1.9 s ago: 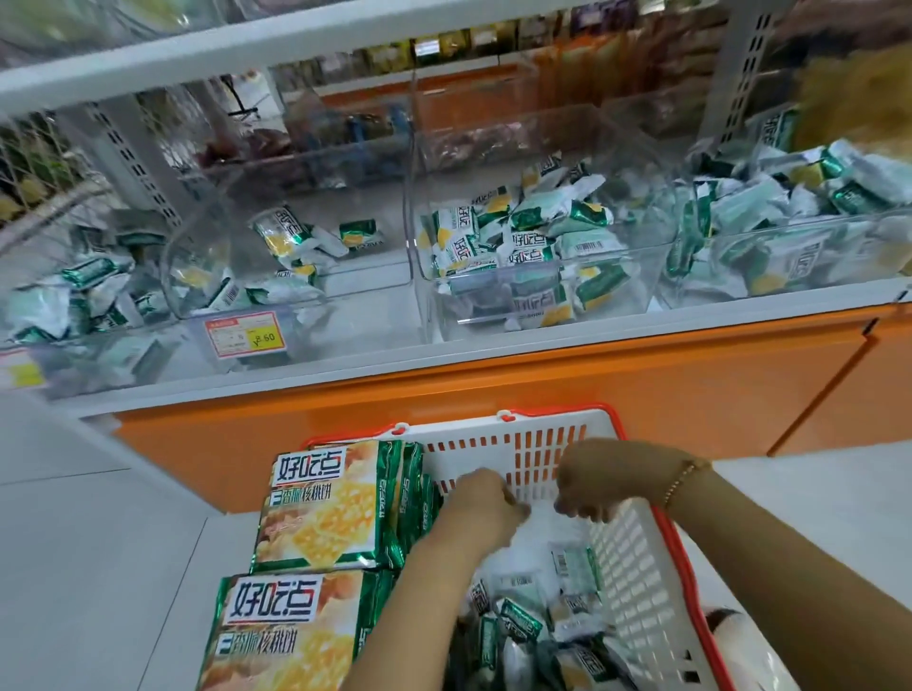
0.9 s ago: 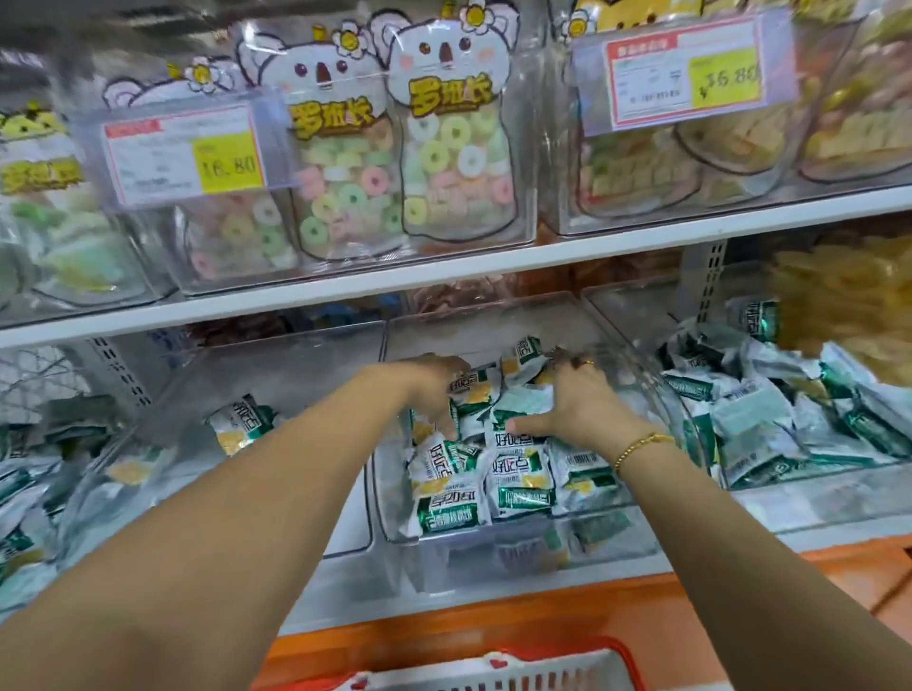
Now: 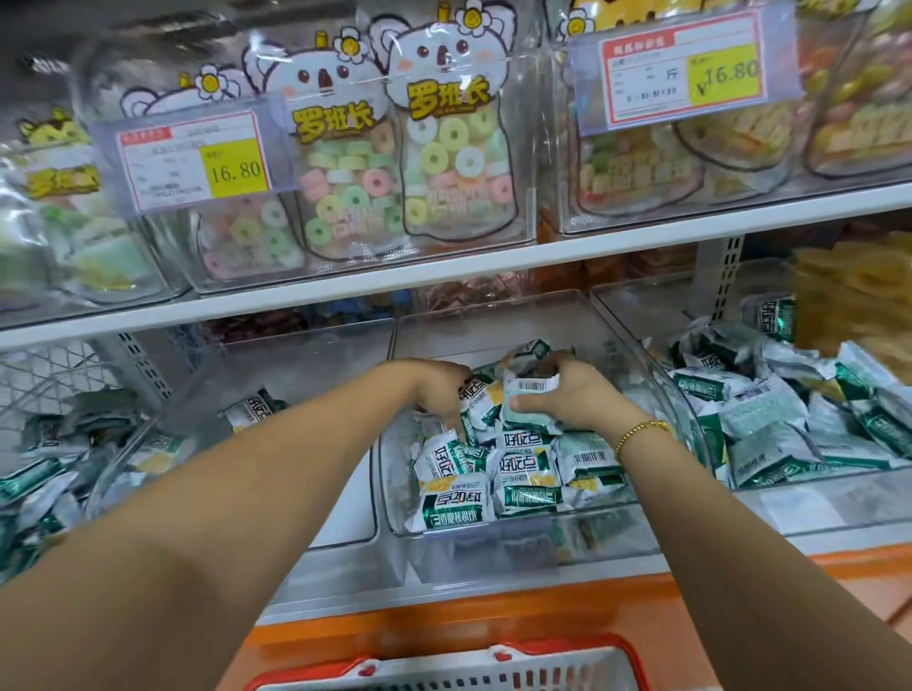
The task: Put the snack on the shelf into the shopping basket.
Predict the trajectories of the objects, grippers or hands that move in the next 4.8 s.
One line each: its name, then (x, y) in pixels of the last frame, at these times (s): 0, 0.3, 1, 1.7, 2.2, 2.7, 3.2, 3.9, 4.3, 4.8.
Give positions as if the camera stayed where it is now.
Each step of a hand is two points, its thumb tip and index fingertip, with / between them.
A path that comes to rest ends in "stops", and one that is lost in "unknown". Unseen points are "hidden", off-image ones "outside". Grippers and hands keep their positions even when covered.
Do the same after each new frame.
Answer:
white, green and yellow snack packets: (477, 396) (482, 396) (461, 411) outside outside outside hidden hidden hidden hidden
white and green snack packets: (530, 395) (532, 404) (585, 498) outside outside hidden hidden hidden hidden hidden
handful of white and green snack packets: hidden hidden hidden hidden hidden hidden (479, 457) (466, 436) (470, 469) outside
handful of white and green snack packets: hidden hidden hidden hidden hidden hidden hidden (568, 434) (599, 440) outside
left hand: (463, 435)/(463, 381) (480, 435)/(488, 374) (468, 468)/(471, 365) outside outside (525, 473)/(515, 460) (449, 457)/(496, 439) (446, 462)/(475, 409) (498, 505)/(475, 430) outside
right hand: (505, 403)/(529, 374) (514, 415)/(538, 357) (564, 503)/(561, 416) outside outside (588, 457)/(588, 404) (586, 479)/(554, 408) (577, 487)/(545, 408) (570, 469)/(569, 392) outside

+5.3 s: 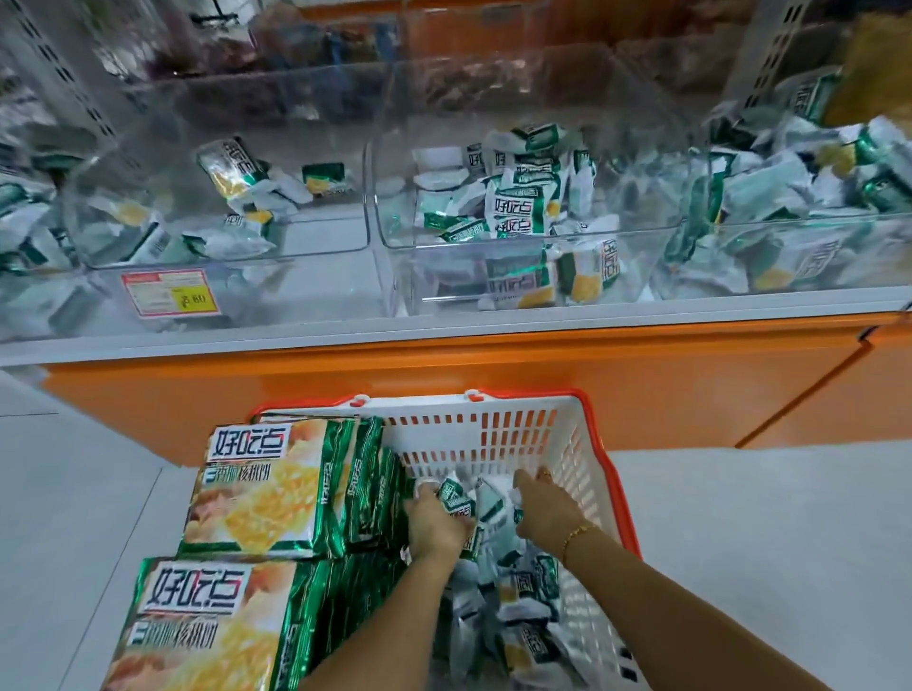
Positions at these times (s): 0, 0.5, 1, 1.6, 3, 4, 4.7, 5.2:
handful of white and green snack packets: (499, 506) (520, 507) hidden hidden hidden hidden hidden hidden
handful of white and green snack packets: hidden hidden hidden (531, 228) (479, 191) (368, 180) (466, 471) (449, 514)
handful of white and green snack packets: (587, 266) (587, 266) (587, 266) (584, 262) (538, 204) (517, 225) (549, 377) (507, 537)
left hand: (470, 519)/(439, 488) (481, 437)/(469, 434) (502, 147)/(513, 153) (528, 257)/(527, 233) (481, 219)/(469, 186) (381, 203)/(388, 191) (465, 459)/(426, 444) (456, 558)/(439, 545)
right hand: (530, 522)/(517, 482) (518, 465)/(529, 469) (614, 156)/(620, 172) (583, 262)/(566, 229) (516, 221)/(528, 191) (514, 263)/(522, 223) (532, 411)/(519, 312) (530, 568)/(516, 516)

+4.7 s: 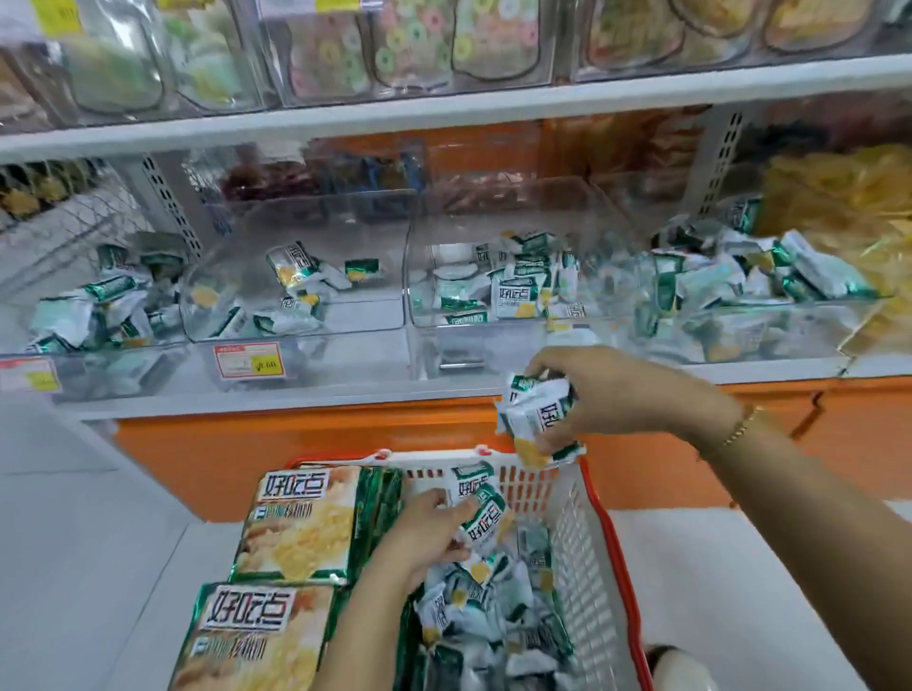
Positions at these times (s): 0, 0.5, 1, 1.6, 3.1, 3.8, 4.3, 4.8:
handful of white and green snack packets: (477, 506) (460, 560) (465, 506) hidden hidden hidden hidden hidden
handful of white and green snack packets: (539, 417) (513, 583) (513, 517) hidden hidden hidden hidden hidden
handful of white and green snack packets: hidden hidden hidden (460, 314) (490, 283) (463, 267) (472, 548) (473, 557)
handful of white and green snack packets: (516, 295) (516, 295) (516, 295) (516, 295) (531, 300) (576, 306) (516, 558) (508, 554)
left hand: (476, 497)/(442, 488) (467, 603)/(451, 592) (481, 284)/(468, 329) (484, 334)/(481, 308) (476, 302)/(480, 277) (482, 295)/(460, 270) (489, 557)/(459, 554) (467, 520)/(459, 508)
right hand: (529, 447)/(518, 373) (536, 615)/(522, 566) (517, 374)/(545, 373) (556, 331)/(550, 301) (527, 315)/(527, 279) (559, 341)/(546, 261) (532, 555)/(524, 514) (529, 526)/(517, 525)

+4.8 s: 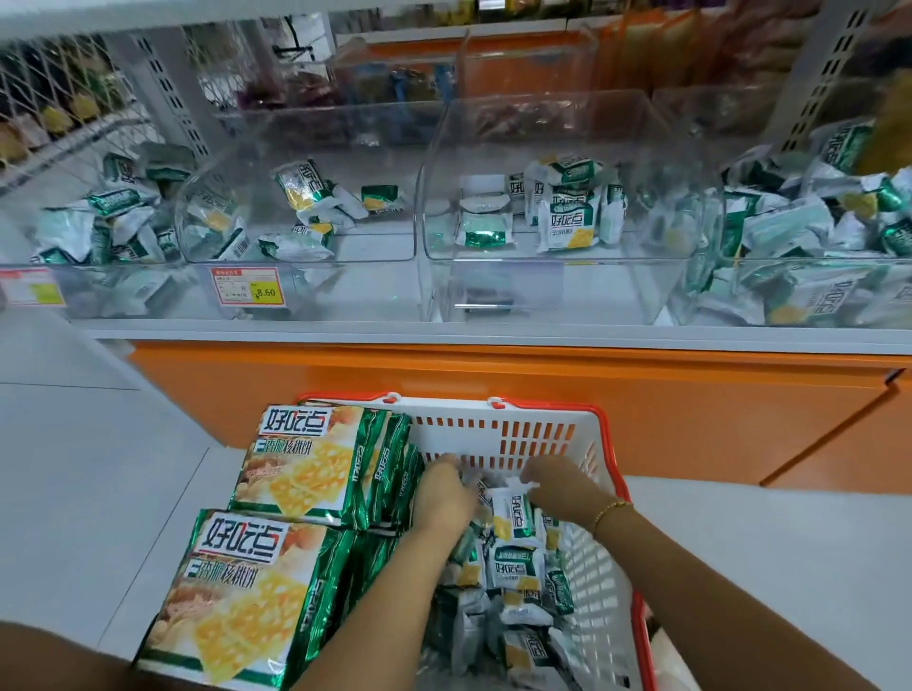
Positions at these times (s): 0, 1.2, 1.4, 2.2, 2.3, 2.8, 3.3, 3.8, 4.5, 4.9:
white, green and yellow snack packets: (304, 185) (309, 178) (320, 189) (356, 233) (355, 229) (366, 224) (329, 146) (446, 438) (460, 540) hidden
handful of white and green snack packets: (484, 227) (484, 261) (485, 237) (488, 256) (488, 255) (489, 249) (485, 166) (559, 397) (513, 516) hidden
left hand: (474, 475)/(467, 463) (327, 195)/(309, 158) (332, 194)/(313, 157) (341, 261)/(373, 214) (342, 258)/(373, 199) (358, 247)/(384, 205) (343, 209)/(356, 126) (447, 489)/(484, 410) (493, 474)/(475, 480) (302, 206)/(297, 199)
right hand: (540, 488)/(527, 486) (478, 281)/(499, 251) (470, 255)/(487, 221) (470, 274)/(479, 226) (469, 272)/(480, 224) (473, 267)/(478, 217) (467, 205)/(489, 140) (532, 429)/(560, 384) (522, 454)/(539, 474) (444, 204)/(455, 214)

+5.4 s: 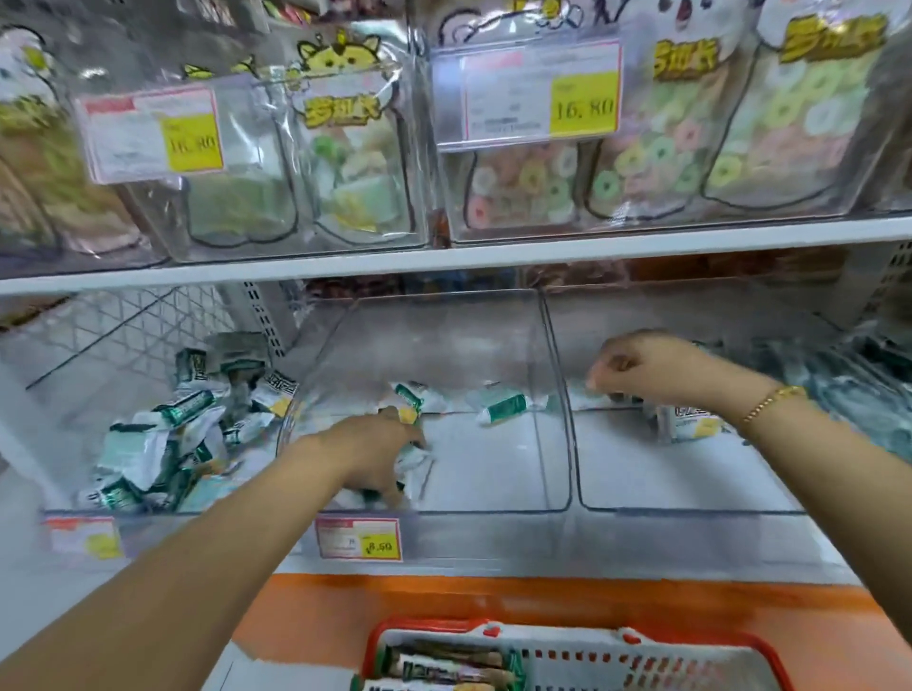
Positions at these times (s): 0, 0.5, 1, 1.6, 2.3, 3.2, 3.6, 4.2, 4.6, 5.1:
handful of white and green snack packets: (406, 467) (428, 446) (498, 421) (538, 408) outside hidden hidden hidden hidden hidden
handful of white and green snack packets: (685, 417) (665, 394) (692, 352) (694, 439) (775, 618) hidden hidden hidden hidden hidden
handful of white and green snack packets: hidden hidden hidden hidden (409, 418) (409, 418) (409, 418) (427, 407) (422, 382) (406, 432)
white, green and yellow snack packets: hidden hidden hidden hidden (657, 412) (657, 412) (657, 412) (633, 415) (635, 413) (680, 445)
left hand: (402, 503)/(425, 438) (443, 448)/(446, 419) (494, 397)/(498, 396) (523, 383)/(529, 383) outside (472, 441)/(492, 446) (413, 388)/(422, 378) (445, 420)/(424, 388) (433, 384)/(418, 364) (425, 434)/(414, 400)
right hand: (589, 378)/(599, 379) (626, 402)/(631, 339) (689, 354)/(696, 357) (716, 474)/(689, 434) (801, 671)/(755, 548) (673, 500)/(692, 539) (661, 413)/(653, 364) (639, 458)/(611, 382) (633, 428)/(628, 388) (675, 458)/(711, 433)

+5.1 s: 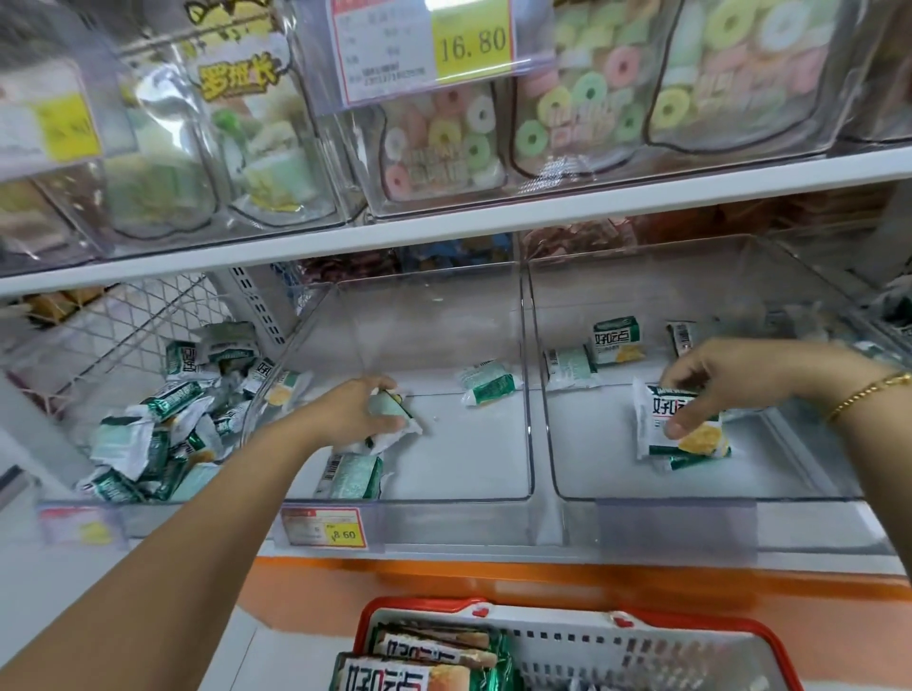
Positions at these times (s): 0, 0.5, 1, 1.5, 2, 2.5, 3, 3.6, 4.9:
handful of white and green snack packets: (390, 416) (402, 417) (424, 411) (613, 648) outside hidden hidden hidden hidden
white, green and yellow snack packets: (677, 423) (696, 446) (701, 435) (801, 413) outside hidden hidden hidden hidden
white and green snack packets: (353, 477) (353, 477) (353, 477) (353, 477) (361, 468) (368, 460) (374, 452) (407, 432) (450, 363)
white, green and yellow snack packet: (687, 338) (687, 338) (687, 338) (687, 338) (687, 338) (687, 338) (687, 338) (717, 406) (662, 378)
left hand: (407, 418)/(399, 384) (426, 430)/(390, 387) (446, 434)/(413, 387) outside/(595, 578) outside (483, 472)/(474, 519) (360, 494)/(361, 457) (427, 442)/(410, 394) (469, 391)/(448, 328)
right hand: (660, 439)/(705, 410) (687, 471)/(666, 406) (709, 473)/(689, 404) (831, 523)/(839, 378) outside (719, 517)/(772, 555) (628, 387)/(638, 380) (657, 425)/(680, 355) (649, 393)/(673, 348)

